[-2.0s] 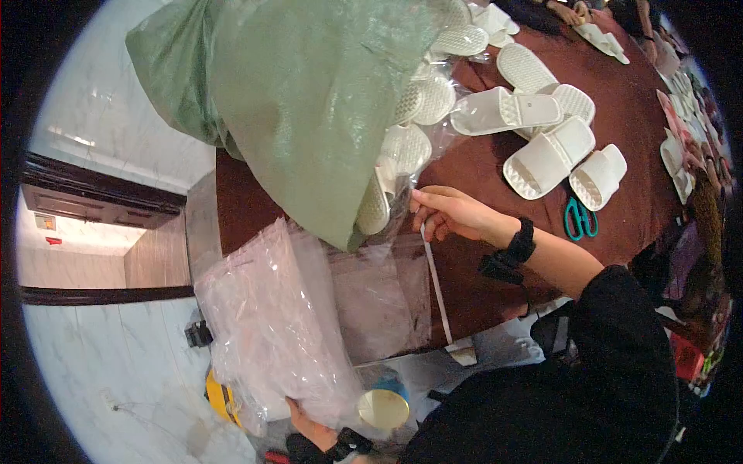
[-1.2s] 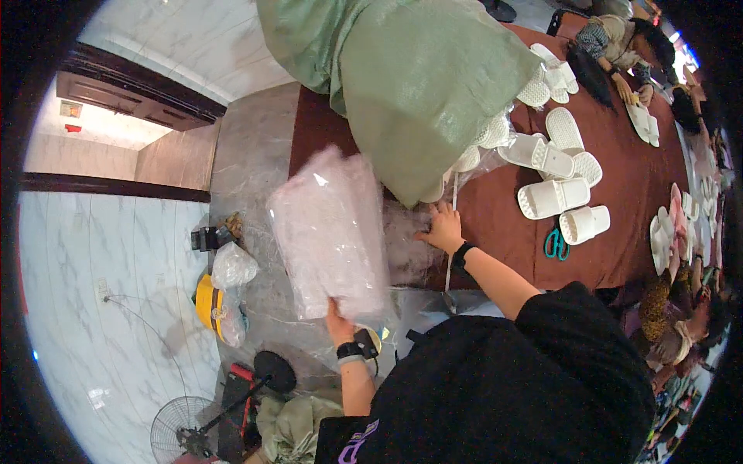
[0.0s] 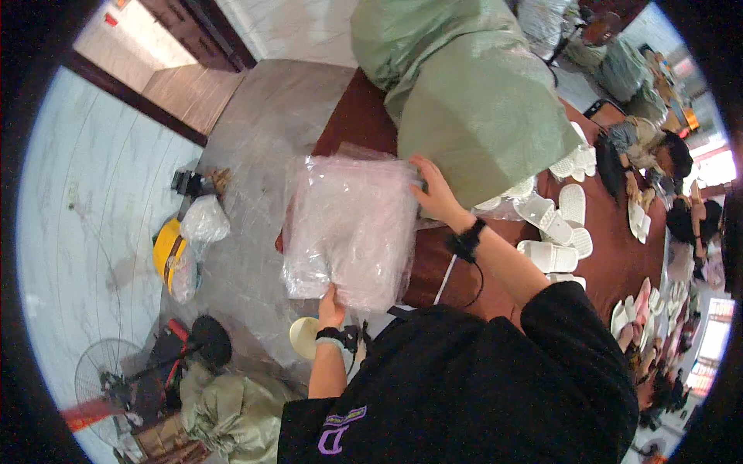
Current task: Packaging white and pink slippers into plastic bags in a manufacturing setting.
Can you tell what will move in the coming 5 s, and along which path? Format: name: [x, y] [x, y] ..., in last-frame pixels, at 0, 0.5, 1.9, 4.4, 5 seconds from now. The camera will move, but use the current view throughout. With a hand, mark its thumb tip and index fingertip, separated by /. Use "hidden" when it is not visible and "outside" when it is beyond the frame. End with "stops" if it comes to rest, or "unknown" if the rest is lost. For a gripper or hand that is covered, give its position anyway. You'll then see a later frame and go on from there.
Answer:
stack of clear plastic bags: [351, 230] [341, 219] [345, 219] [352, 243] [360, 245]
clear plastic bag: hidden [492, 204] [592, 233] [681, 209] [598, 177]
pair of white slippers: hidden [501, 191] [577, 237] [607, 245] [607, 245]
left hand: [330, 285]/[337, 282] [321, 272]/[328, 272] [337, 283]/[329, 270] [345, 298]/[348, 291] [358, 300]/[360, 292]
right hand: [414, 187]/[414, 162] [480, 224]/[471, 232] [633, 244]/[635, 237] unknown

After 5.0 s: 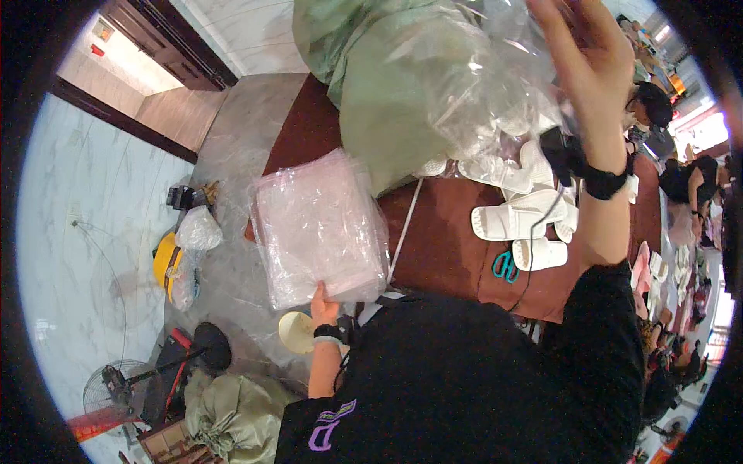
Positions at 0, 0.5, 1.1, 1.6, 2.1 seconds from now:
clear plastic bag: [482, 87] [291, 103] [319, 217] [318, 214] [318, 224]
right hand: [535, 4]/outside [288, 165]/[292, 159] [348, 287]/[335, 287] [331, 287]/[312, 270] [373, 248]/[364, 244]

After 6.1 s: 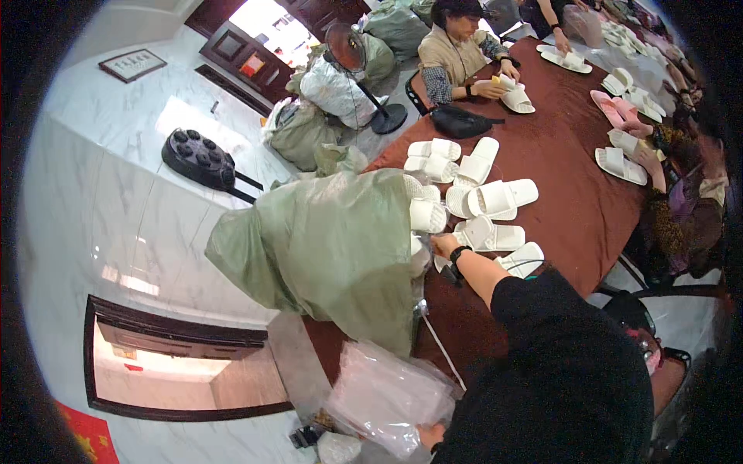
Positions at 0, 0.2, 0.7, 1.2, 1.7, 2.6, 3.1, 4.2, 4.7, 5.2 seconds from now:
clear plastic bag: [426, 235] [417, 234] [478, 172] [460, 129] [346, 241] [362, 400] [374, 388] [379, 392] [381, 393] [379, 403]
pair of white slippers: [425, 230] [414, 232] [478, 178] [471, 153] [460, 190] stops
left hand: [433, 424]/[411, 426] [435, 428]/[415, 428] [437, 426]/[419, 426] [436, 424]/[424, 423] [434, 421]/[427, 418] [427, 418]/[427, 412] [423, 417]/[428, 410] [418, 424]/[420, 415] [424, 423]/[426, 416] [423, 427]/[423, 419]
right hand: [428, 236]/[429, 241] [427, 218]/[430, 222] [449, 136]/[445, 132] [429, 79]/[427, 76] [351, 291]/[340, 287] [398, 424]/[385, 428] [407, 420]/[390, 418] [384, 386]/[387, 370] [359, 357]/[357, 351] [386, 383]/[378, 377]

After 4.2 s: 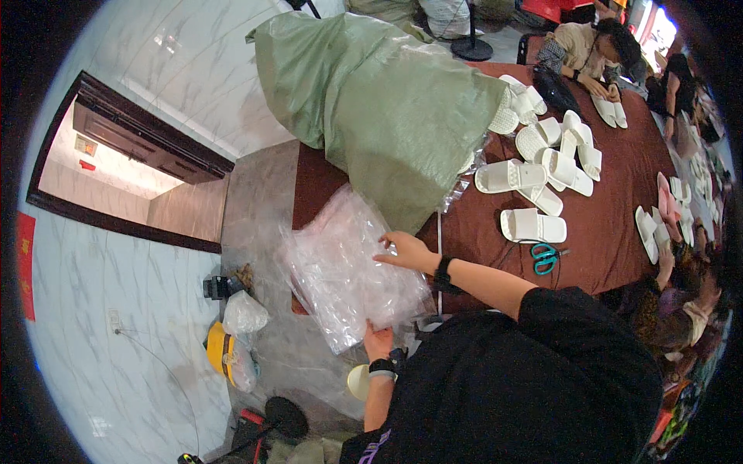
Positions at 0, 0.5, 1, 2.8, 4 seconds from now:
stack of clear plastic bags: [352, 269] [352, 271] [345, 280] [344, 272] [335, 284]
clear plastic bag: hidden hidden hidden [540, 182] [552, 125]
pair of white slippers: hidden hidden hidden [527, 190] [544, 133]
right hand: [376, 259]/[384, 244] [359, 215]/[358, 208] [381, 256]/[374, 245] [569, 202]/[581, 189] [611, 115]/[609, 115]

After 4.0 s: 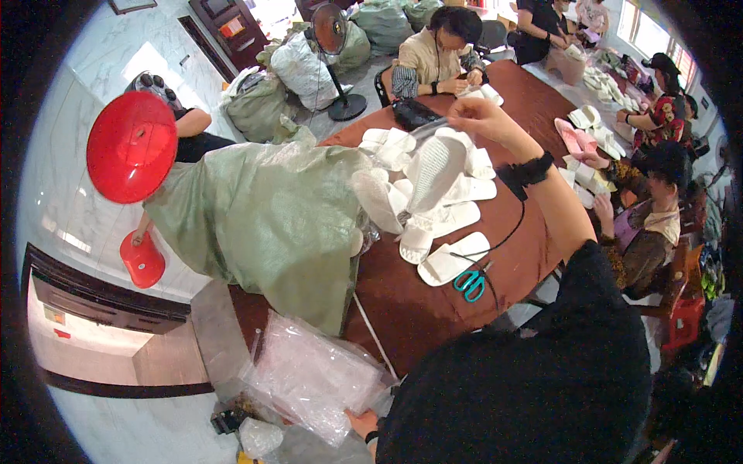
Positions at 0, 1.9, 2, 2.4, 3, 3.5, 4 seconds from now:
stack of clear plastic bags: [316, 377] [323, 366] stops
clear plastic bag: [412, 176] [280, 130] [254, 207] [301, 363] [320, 360] stops
pair of white slippers: [412, 186] [424, 196] stops
left hand: [363, 401]/[355, 397] [353, 398]/[363, 389] [361, 395]/[360, 390] [359, 396]/[364, 391] [360, 396]/[363, 390] [346, 403]/[351, 388] [350, 409]/[356, 398]
right hand: [465, 129]/[465, 129] [324, 172]/[321, 167] [301, 268]/[291, 270] [345, 386]/[334, 397] [371, 374]/[354, 393] [367, 371]/[346, 356] [321, 377]/[311, 370]

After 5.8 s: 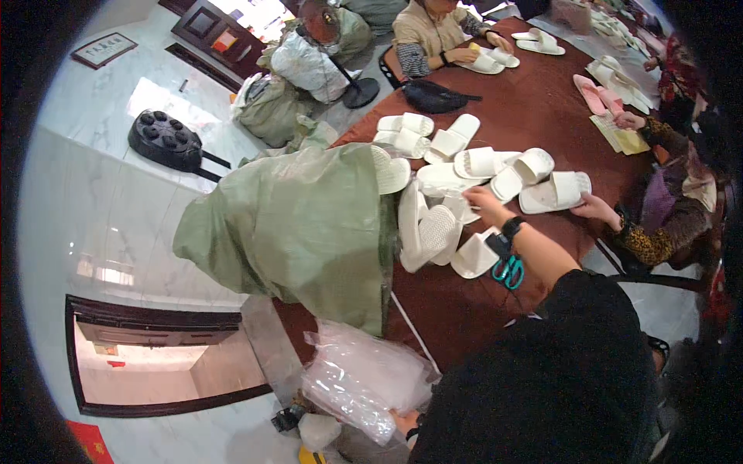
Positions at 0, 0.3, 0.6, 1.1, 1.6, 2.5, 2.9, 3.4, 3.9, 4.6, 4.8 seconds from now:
stack of clear plastic bags: [366, 380] [363, 378] [363, 379] [364, 382] [361, 380] [368, 358] [370, 372] [366, 378] [365, 370] [359, 380] [357, 378]
clear plastic bag: [435, 223] [461, 225] [441, 231] [422, 191] [435, 100] [356, 352] [355, 377] [269, 412] [357, 374] stops
pair of white slippers: [426, 229] [448, 235] [437, 241] [437, 201] [472, 157] [442, 204] stops
left hand: [414, 406]/[396, 405] [393, 407]/[401, 402] [406, 407]/[391, 405] [396, 411]/[398, 407] [407, 408]/[390, 407] [426, 388]/[417, 388] [407, 402]/[409, 395] [391, 411]/[395, 395] [402, 410]/[402, 393] [375, 413]/[363, 408] [338, 411]/[338, 402]
right hand: [463, 194]/[463, 195] [502, 185]/[503, 183] [444, 186]/[455, 179] [410, 171]/[416, 163] [396, 44]/[398, 37] [395, 416]/[395, 413] [379, 417]/[378, 418] [333, 440]/[330, 448] [409, 403]/[399, 407] [378, 395]/[355, 380] [382, 390]/[355, 377]

